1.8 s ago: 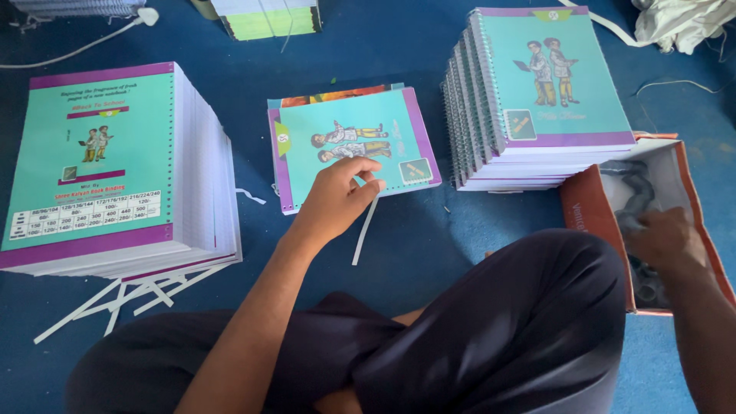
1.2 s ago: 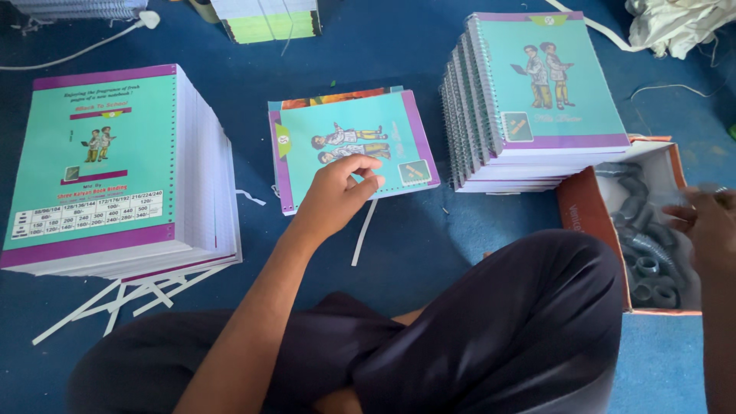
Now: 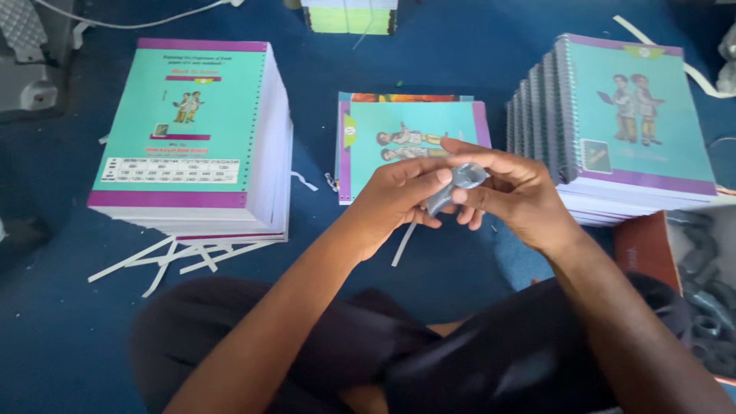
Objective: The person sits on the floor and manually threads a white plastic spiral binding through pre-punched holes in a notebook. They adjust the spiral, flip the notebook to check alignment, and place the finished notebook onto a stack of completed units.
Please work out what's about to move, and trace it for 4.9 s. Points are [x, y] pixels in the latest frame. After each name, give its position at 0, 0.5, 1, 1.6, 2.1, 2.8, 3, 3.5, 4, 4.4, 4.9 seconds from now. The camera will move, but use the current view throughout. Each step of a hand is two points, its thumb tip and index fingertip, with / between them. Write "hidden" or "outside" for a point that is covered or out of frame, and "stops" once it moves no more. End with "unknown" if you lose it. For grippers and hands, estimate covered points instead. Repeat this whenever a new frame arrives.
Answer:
clear plastic spiral coil: [455, 186] [418, 189] [419, 186] [437, 178] [447, 178] [394, 163] [404, 158] [403, 154] [391, 153] [383, 150] [430, 162]
left hand: [447, 171]/[458, 164] [411, 183]/[413, 180] [410, 179]/[411, 174] [412, 186]/[413, 183] [400, 200]/[397, 201] [353, 152]/[354, 171] [348, 150]/[349, 168] [330, 146]/[334, 159] [298, 157]/[304, 165] [301, 155]/[308, 158] [398, 168]/[402, 175]
right hand: [464, 194]/[452, 158] [437, 200]/[434, 167] [434, 195]/[430, 188] [477, 158]/[474, 172] [515, 147]/[512, 162] [503, 142]/[504, 157] [567, 113]/[561, 130] [728, 100]/[727, 109] outside [732, 105]/outside [520, 128]/[517, 139]

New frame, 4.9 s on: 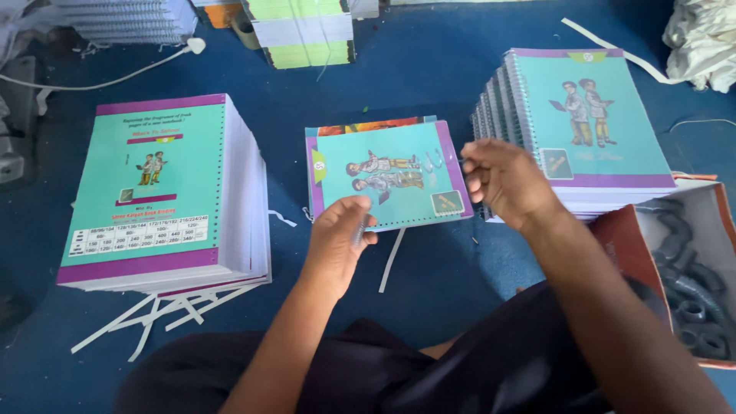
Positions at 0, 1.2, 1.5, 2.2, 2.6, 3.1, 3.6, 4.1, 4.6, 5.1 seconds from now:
clear plastic spiral coil: [391, 190] [396, 204] [398, 205] [415, 208] [405, 187] [421, 146] [435, 140] [411, 173] [395, 184] [388, 197]
left hand: [360, 201]/[367, 205] [391, 229]/[396, 219] [394, 229]/[400, 218] [368, 219]/[374, 223] [334, 211]/[339, 206] [284, 190]/[288, 201] [244, 195]/[246, 203] [332, 195]/[344, 200] [392, 223]/[391, 212] [391, 225]/[391, 213]
right hand: [473, 146]/[471, 157] [409, 211]/[406, 199] [413, 208]/[409, 207] [469, 166]/[463, 167] [484, 150]/[476, 155] [590, 94]/[571, 103] [628, 91]/[618, 99] [491, 127]/[480, 132] [421, 175]/[422, 159] [397, 210]/[391, 203]

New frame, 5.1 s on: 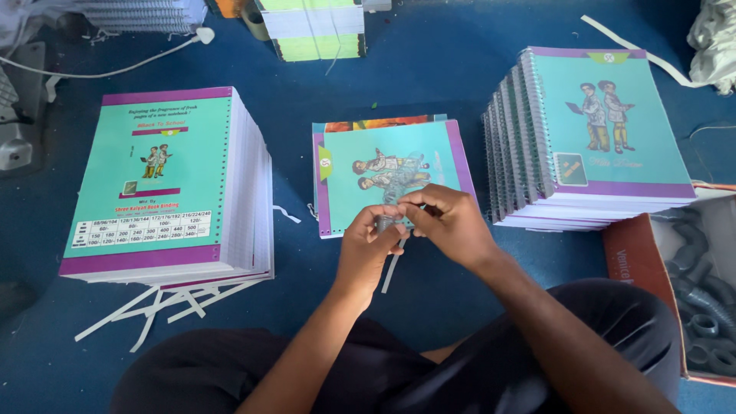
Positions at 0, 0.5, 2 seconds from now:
clear plastic spiral coil: [398, 198] [404, 199] [401, 177]
left hand: [399, 227]/[400, 214] [414, 229]/[402, 206] [320, 191]/[328, 205]
right hand: [406, 211]/[400, 204] [421, 196]/[416, 197] [495, 141]/[485, 144]

